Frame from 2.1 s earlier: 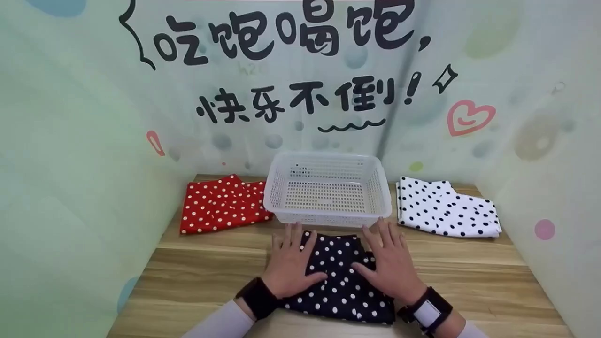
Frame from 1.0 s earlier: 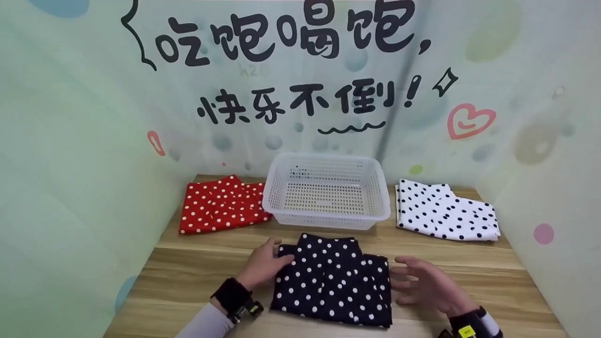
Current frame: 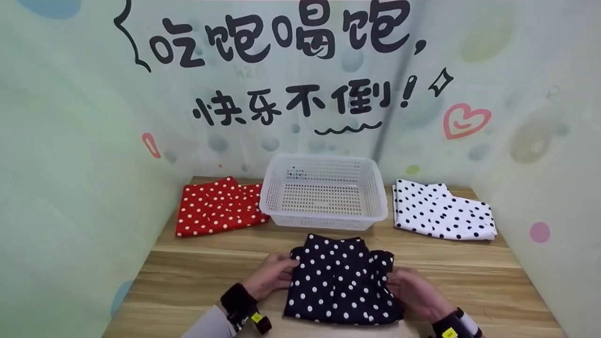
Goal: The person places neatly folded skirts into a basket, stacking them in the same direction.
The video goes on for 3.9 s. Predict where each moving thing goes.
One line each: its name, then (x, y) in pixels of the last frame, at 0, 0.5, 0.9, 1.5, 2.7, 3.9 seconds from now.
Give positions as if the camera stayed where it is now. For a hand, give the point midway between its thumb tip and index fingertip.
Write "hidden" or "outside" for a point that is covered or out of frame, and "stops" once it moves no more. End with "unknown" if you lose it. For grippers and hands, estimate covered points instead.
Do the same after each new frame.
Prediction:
black skirt with white polka dots: (340, 283) (342, 280) (342, 280) (342, 281) (346, 236) (328, 186)
left hand: (297, 254) (303, 258) (303, 262) (302, 261) (298, 219) (288, 175)
right hand: (386, 269) (377, 266) (378, 268) (377, 270) (388, 220) (370, 189)

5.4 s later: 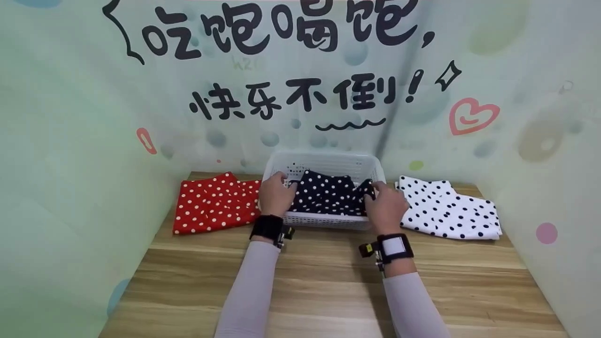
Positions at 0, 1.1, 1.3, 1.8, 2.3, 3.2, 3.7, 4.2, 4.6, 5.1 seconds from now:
white skirt with black polka dots: (448, 210) (448, 210) (448, 210) (448, 210) (448, 210) (449, 211) (446, 218) (450, 238) (452, 267) (431, 294)
left hand: (291, 173) (317, 176) (334, 180) (391, 195) (437, 225) (407, 213) (407, 223) (405, 242) (401, 272) (373, 295)
right hand: (367, 182) (378, 177) (392, 178) (444, 185) (489, 205) (488, 217) (489, 220) (497, 241) (500, 275) (469, 310)

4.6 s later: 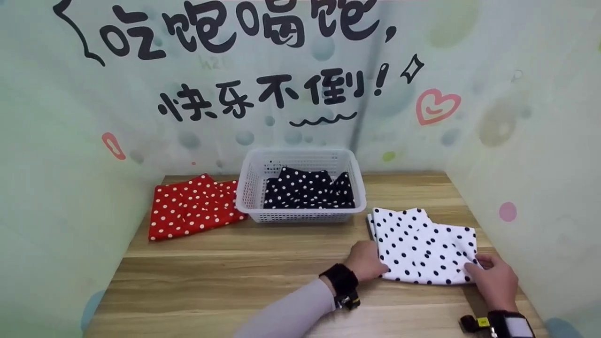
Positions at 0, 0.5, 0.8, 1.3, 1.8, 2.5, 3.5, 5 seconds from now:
white skirt with black polka dots: (424, 249) (404, 276) (377, 278) (323, 269) (313, 267) (315, 266) (314, 267) (317, 270)
left hand: (379, 259) (353, 283) (327, 287) (277, 286) (268, 285) (264, 268) (270, 266) (283, 267)
right hand: (469, 254) (443, 288) (415, 291) (365, 277) (354, 271) (370, 259) (364, 263) (353, 265)

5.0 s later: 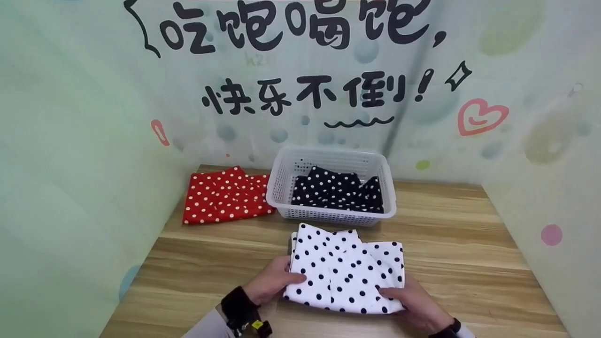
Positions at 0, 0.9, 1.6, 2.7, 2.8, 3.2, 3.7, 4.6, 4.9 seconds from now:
white skirt with black polka dots: (345, 271) (351, 250) (343, 210) (341, 179) (338, 181) (337, 190) stops
left hand: (307, 264) (303, 241) (298, 206) (299, 178) (297, 179) (297, 178) (299, 173) (311, 177) (311, 178)
right hand: (378, 271) (388, 252) (380, 216) (373, 189) (371, 191) (374, 186) (377, 181) (372, 181) (365, 182)

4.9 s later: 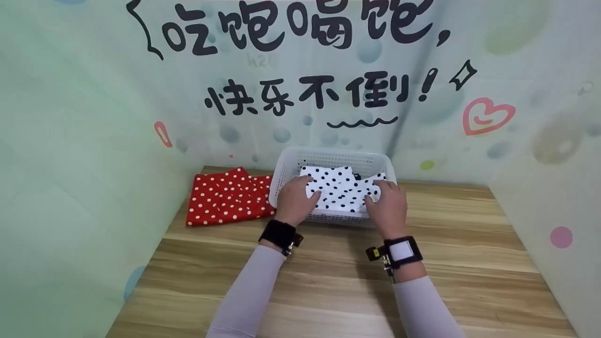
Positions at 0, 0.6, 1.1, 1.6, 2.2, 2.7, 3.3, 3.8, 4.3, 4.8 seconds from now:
red skirt with white polka dots: (229, 197) (229, 197) (229, 197) (232, 196) (231, 209) (229, 227) (247, 250) (291, 265) (339, 272) (351, 273)
left hand: (314, 179) (258, 175) (201, 190) (197, 203) (196, 216) (190, 235) unknown
right hand: (368, 182) (313, 195) (260, 215) (265, 215) (270, 215) (265, 224) (282, 255) (327, 274) (375, 288) (389, 290)

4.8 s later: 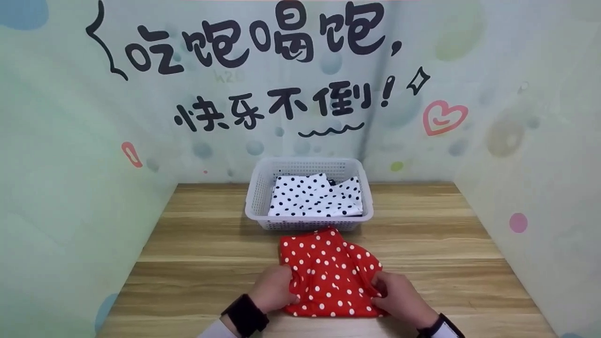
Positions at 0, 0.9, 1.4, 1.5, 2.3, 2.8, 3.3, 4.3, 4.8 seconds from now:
red skirt with white polka dots: (330, 276) (333, 275) (332, 274) (332, 274) (333, 276) (335, 277) (338, 272) (329, 203) (322, 188)
left hand: (295, 286) (289, 267) (293, 268) (295, 269) (300, 273) (301, 270) (298, 262) (291, 202) (284, 184)
right hand: (369, 289) (388, 273) (380, 273) (376, 274) (367, 272) (370, 275) (374, 267) (362, 197) (359, 185)

